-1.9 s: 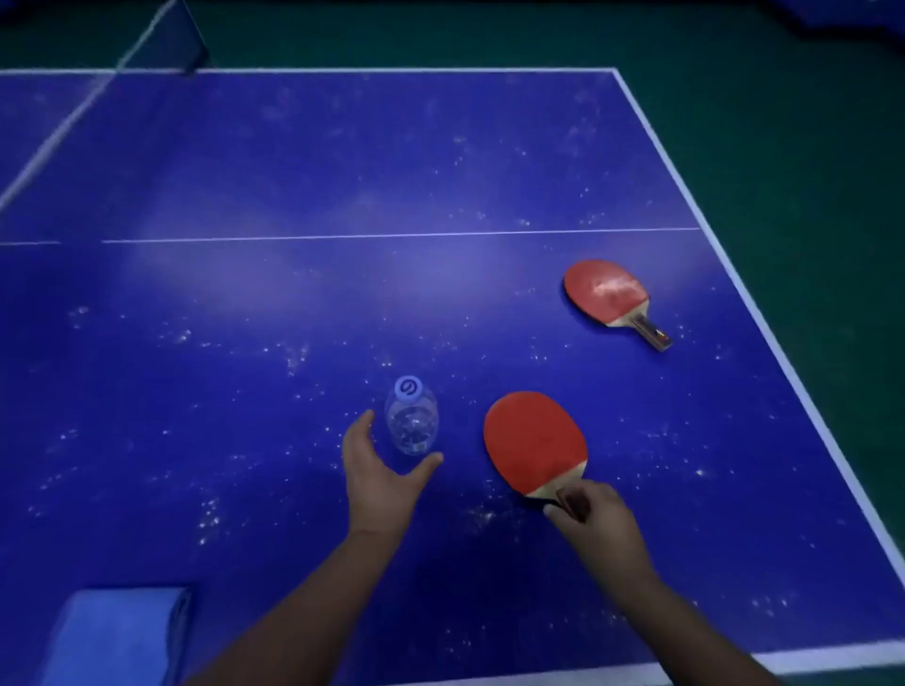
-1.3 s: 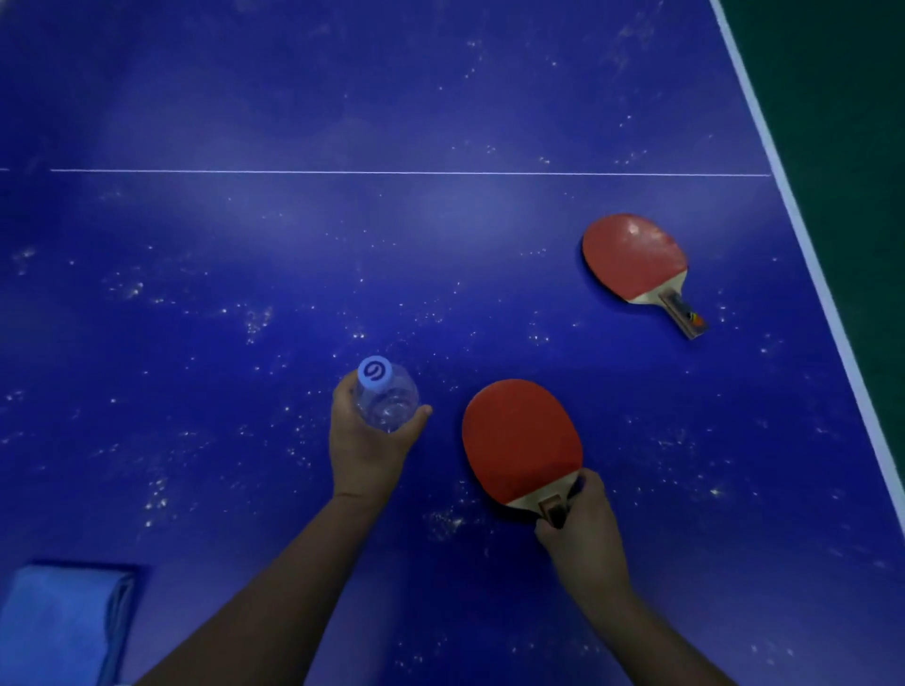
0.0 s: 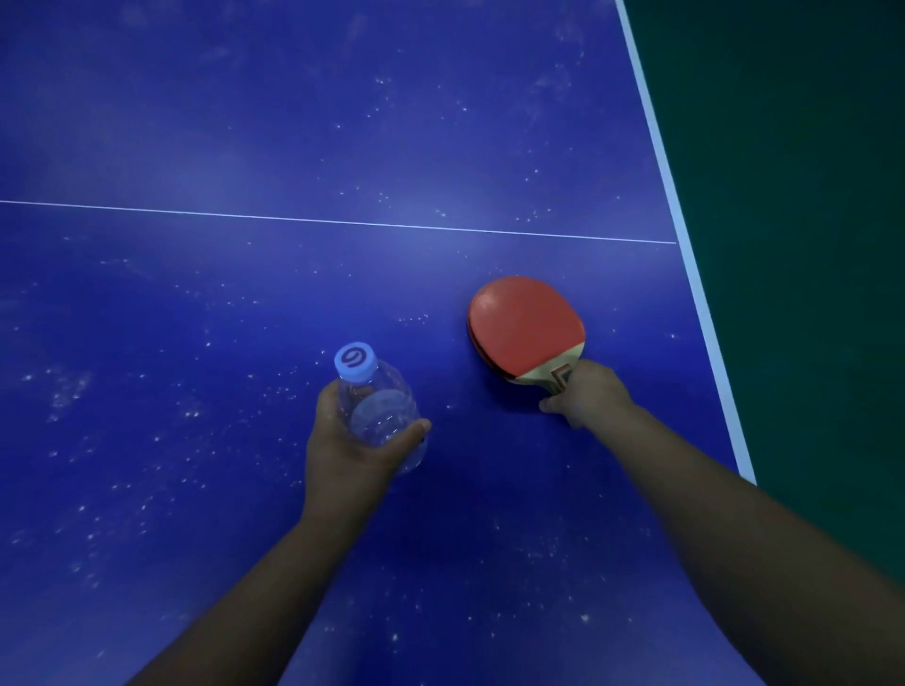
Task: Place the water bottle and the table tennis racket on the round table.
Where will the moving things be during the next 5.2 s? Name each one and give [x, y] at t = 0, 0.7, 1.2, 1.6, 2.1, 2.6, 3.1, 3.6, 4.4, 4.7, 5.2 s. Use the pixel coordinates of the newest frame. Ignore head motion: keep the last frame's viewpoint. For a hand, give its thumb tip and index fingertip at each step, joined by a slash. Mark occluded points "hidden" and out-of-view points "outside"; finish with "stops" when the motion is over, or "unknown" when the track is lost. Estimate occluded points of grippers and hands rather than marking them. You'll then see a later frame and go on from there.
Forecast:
clear water bottle with blue cap: [382, 407] [386, 548] outside outside outside outside outside outside outside outside outside
red table tennis racket: [527, 332] [582, 453] outside outside outside outside outside outside outside outside outside
red table tennis racket: hidden [528, 519] outside outside outside outside outside outside outside outside outside
left hand: [426, 429]/[372, 385] [442, 595]/[375, 522] outside outside outside outside outside outside outside outside outside
right hand: [542, 407]/[567, 397] [583, 581]/[608, 578] outside outside outside outside outside outside outside outside outside

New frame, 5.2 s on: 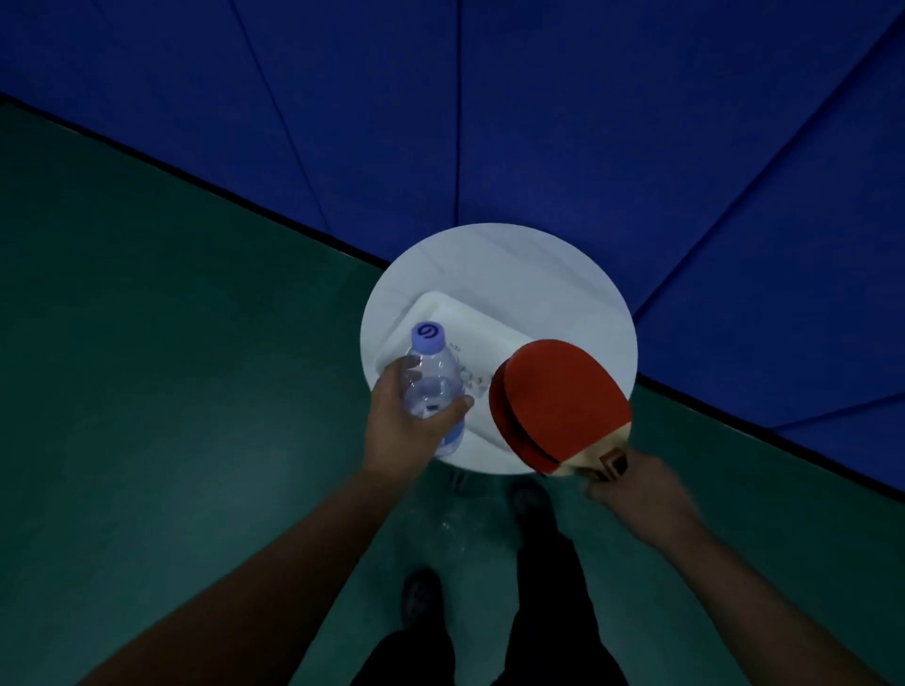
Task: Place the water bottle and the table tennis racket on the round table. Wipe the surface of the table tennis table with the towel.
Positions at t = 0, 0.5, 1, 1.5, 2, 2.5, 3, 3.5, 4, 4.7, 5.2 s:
clear water bottle with blue cap: [434, 386] [478, 266] [468, 259] [469, 262] [478, 261] [478, 261] hidden hidden hidden hidden hidden
red table tennis racket: [568, 405] [556, 281] [528, 265] [527, 265] [524, 264] [524, 264] hidden hidden hidden hidden hidden
red table tennis racket: [513, 419] [528, 281] [508, 265] [508, 265] [519, 260] hidden hidden hidden hidden hidden hidden
left hand: [471, 401]/[428, 363] [516, 260]/[481, 243] [502, 251]/[468, 235] [506, 257]/[463, 243] [483, 320]/[443, 318] outside unknown
right hand: [584, 491]/[602, 479] [569, 318]/[587, 312] [547, 290]/[557, 286] [540, 289]/[558, 282] [528, 306]/[532, 288] outside/[406, 663] outside unknown

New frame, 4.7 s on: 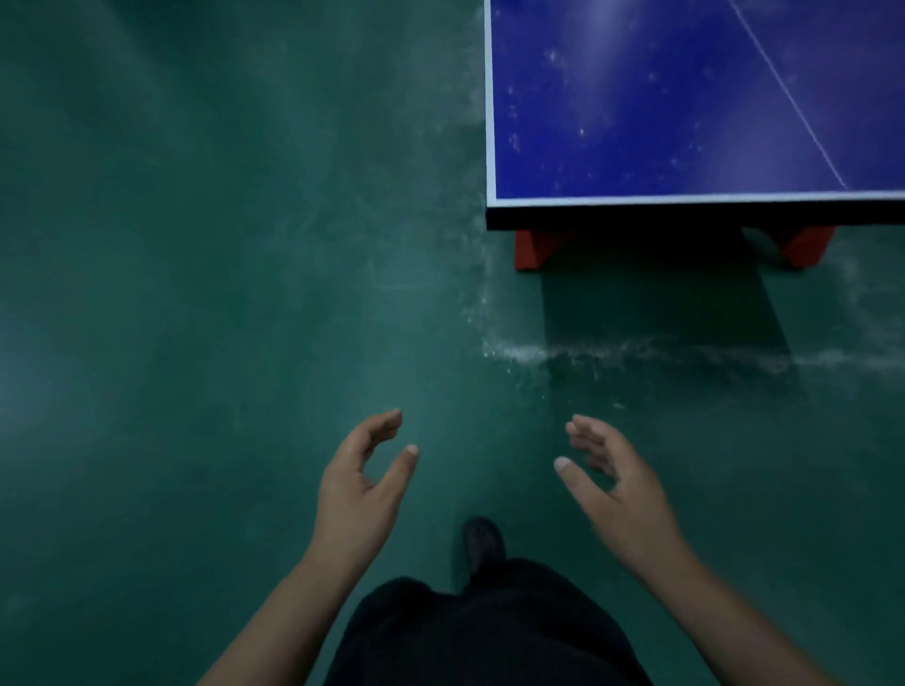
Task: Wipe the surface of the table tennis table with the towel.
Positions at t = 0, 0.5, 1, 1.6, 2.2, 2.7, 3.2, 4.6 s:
left hand: [411, 450]/[402, 420] [366, 195]/[362, 172] [389, 61]/[390, 45] outside outside outside outside outside
right hand: [557, 466]/[569, 425] [447, 196]/[453, 168] [447, 54]/[454, 46] outside outside outside outside outside

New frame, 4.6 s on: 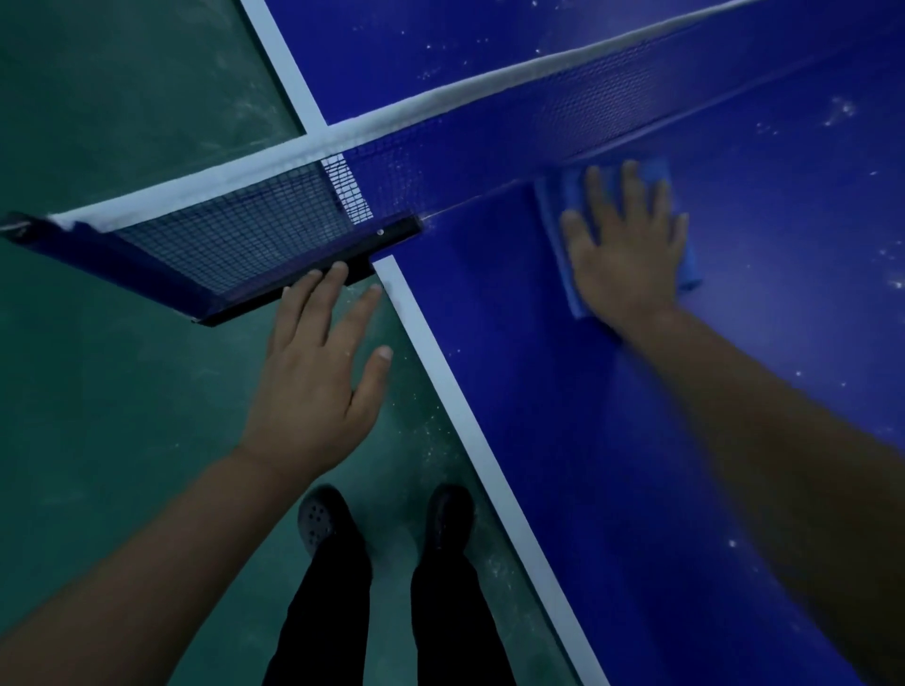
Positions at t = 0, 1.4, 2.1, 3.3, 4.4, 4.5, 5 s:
folded blue towel: [617, 236] [514, 364] [837, 384] [817, 269] [881, 484] [801, 460] [725, 548]
left hand: [378, 342]/[363, 285] [354, 332]/[337, 283] [572, 361]/[572, 302] [556, 347]/[552, 299] [561, 370]/[576, 324] [565, 376]/[576, 334] [566, 373]/[578, 333]
right hand: [570, 213]/[593, 171] [467, 385]/[459, 330] [808, 346]/[849, 319] [772, 242]/[796, 207] [867, 431]/outside [773, 412]/[819, 395] [666, 531]/[682, 478]

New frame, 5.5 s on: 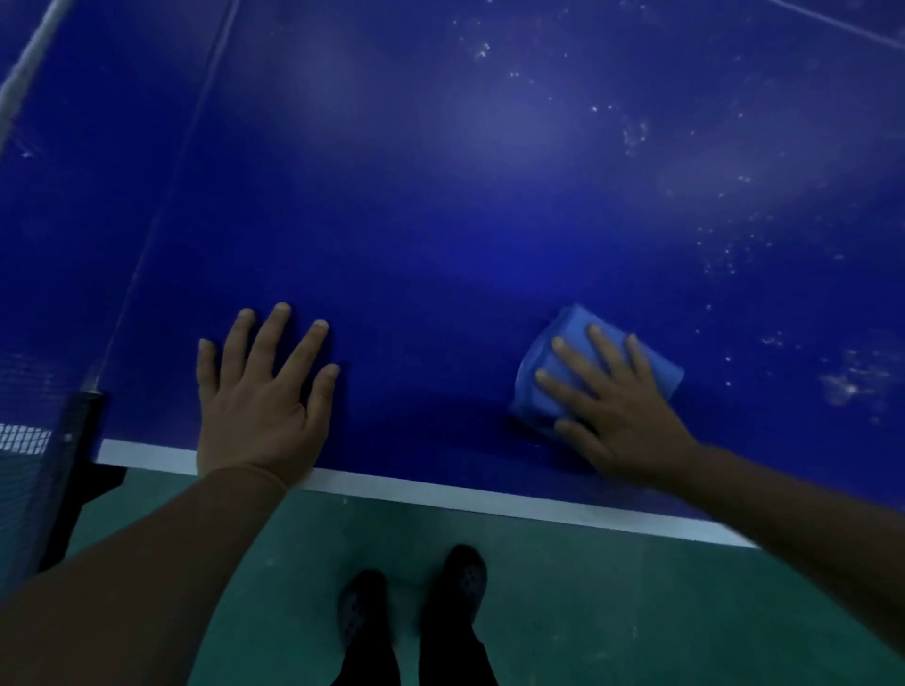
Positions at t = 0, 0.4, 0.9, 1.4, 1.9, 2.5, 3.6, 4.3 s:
folded blue towel: [597, 386] [574, 424] [519, 455] [544, 439] [635, 459] [669, 430] [384, 203] [321, 30]
left hand: [326, 365]/[312, 322] [322, 363]/[314, 316] [322, 365]/[314, 318] [321, 366]/[314, 320] [323, 365]/[313, 318] [324, 366]/[314, 318] [301, 360]/[295, 321] [266, 214]/[234, 176]
right hand: [556, 413]/[540, 366] [529, 438]/[526, 386] [469, 473]/[470, 418] [494, 446]/[504, 393] [590, 447]/[608, 397] [629, 397]/[666, 364] [349, 242]/[329, 204] [271, 53]/[251, 10]

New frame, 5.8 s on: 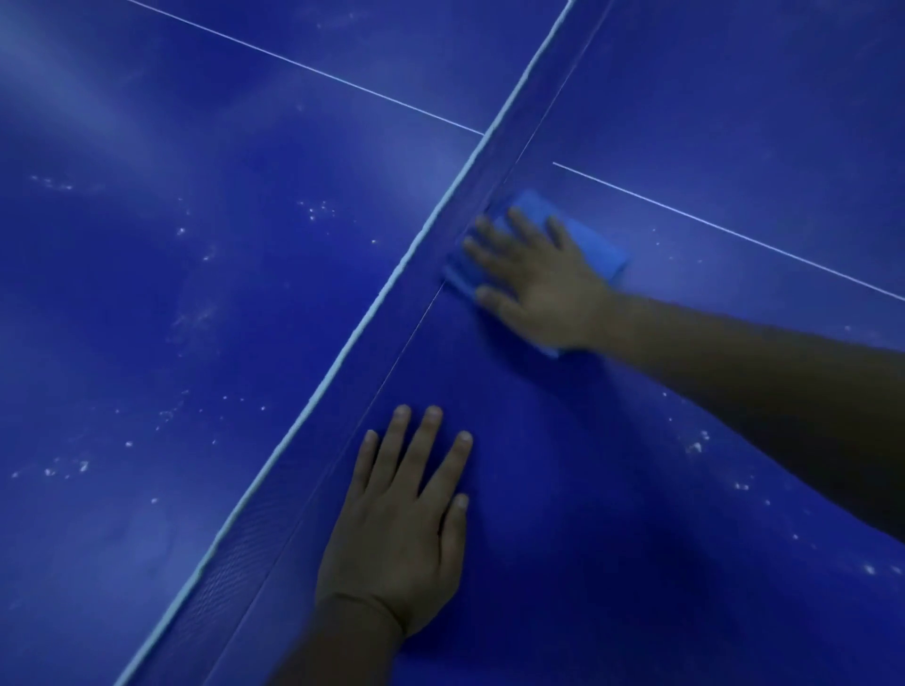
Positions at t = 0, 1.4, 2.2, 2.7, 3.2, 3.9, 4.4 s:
folded blue towel: [534, 269] [689, 287] [589, 411] [634, 356] [749, 368] [826, 354] outside
left hand: [459, 492]/[460, 434] [459, 491]/[454, 430] [458, 492]/[435, 419] [459, 490]/[439, 423] stops
right hand: [483, 291]/[473, 244] [629, 283]/[630, 236] [556, 462]/[516, 416] [581, 389]/[558, 335] [696, 360]/[679, 309] [783, 326]/[776, 288] outside

